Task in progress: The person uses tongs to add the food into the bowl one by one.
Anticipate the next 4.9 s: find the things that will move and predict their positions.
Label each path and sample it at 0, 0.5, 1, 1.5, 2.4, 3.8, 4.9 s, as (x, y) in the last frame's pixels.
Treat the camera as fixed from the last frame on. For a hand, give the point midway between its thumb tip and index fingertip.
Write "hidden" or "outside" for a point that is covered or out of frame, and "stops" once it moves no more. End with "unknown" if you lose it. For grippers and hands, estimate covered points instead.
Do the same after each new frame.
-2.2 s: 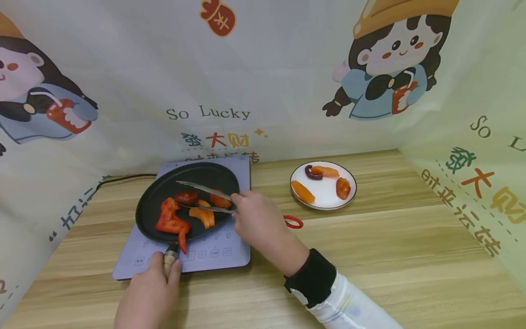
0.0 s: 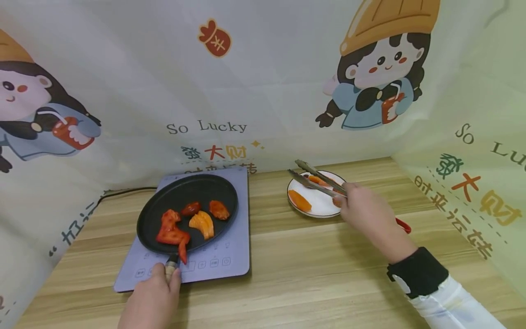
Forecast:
metal tongs with red handle: (339, 190) (359, 193) (364, 196) (363, 198) (366, 201) (316, 189) (256, 198)
striped salmon slice: (319, 181) (319, 181) (319, 181) (322, 181) (324, 180) (269, 168) (213, 188)
right hand: (328, 194) (345, 197) (353, 200) (353, 204) (354, 205) (309, 195) (257, 198)

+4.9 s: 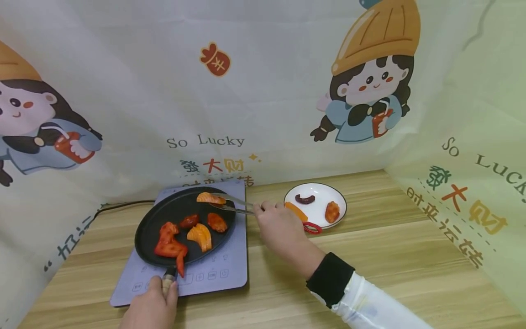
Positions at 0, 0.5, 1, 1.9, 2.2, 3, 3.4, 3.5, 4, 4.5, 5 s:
metal tongs with red handle: (254, 208) (251, 209) (250, 212) (255, 215) (265, 214) (292, 211) (315, 206) (320, 208) (336, 218) (340, 227) (343, 229)
right hand: (254, 209) (251, 210) (251, 212) (255, 217) (261, 216) (284, 214) (304, 208) (308, 211) (323, 220) (328, 230) (329, 231)

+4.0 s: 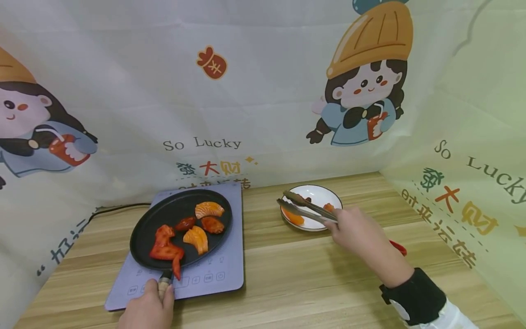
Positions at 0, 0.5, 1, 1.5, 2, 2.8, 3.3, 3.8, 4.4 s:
metal tongs with red handle: (332, 219) (336, 228) (339, 231) (338, 230) (341, 227) (342, 226) (336, 223) (307, 207) (272, 202)
orange salmon slice: (293, 216) (293, 216) (294, 212) (295, 212) (296, 212) (296, 208) (292, 202) (262, 186) (225, 182)
right hand: (319, 222) (324, 232) (326, 232) (326, 234) (330, 232) (331, 231) (326, 227) (299, 213) (266, 207)

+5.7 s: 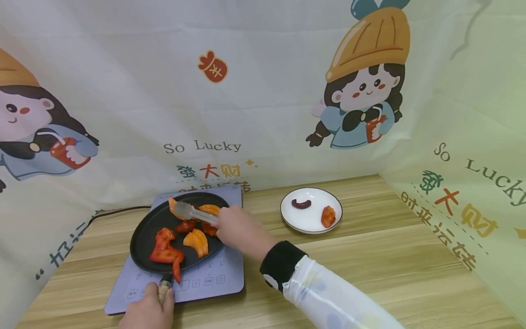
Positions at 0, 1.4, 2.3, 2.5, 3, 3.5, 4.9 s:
metal tongs with red handle: (219, 221) (218, 217) (220, 212) (220, 211) (228, 210) (262, 201) (342, 211)
right hand: (218, 225) (218, 222) (219, 218) (220, 218) (226, 216) (258, 209) (331, 213)

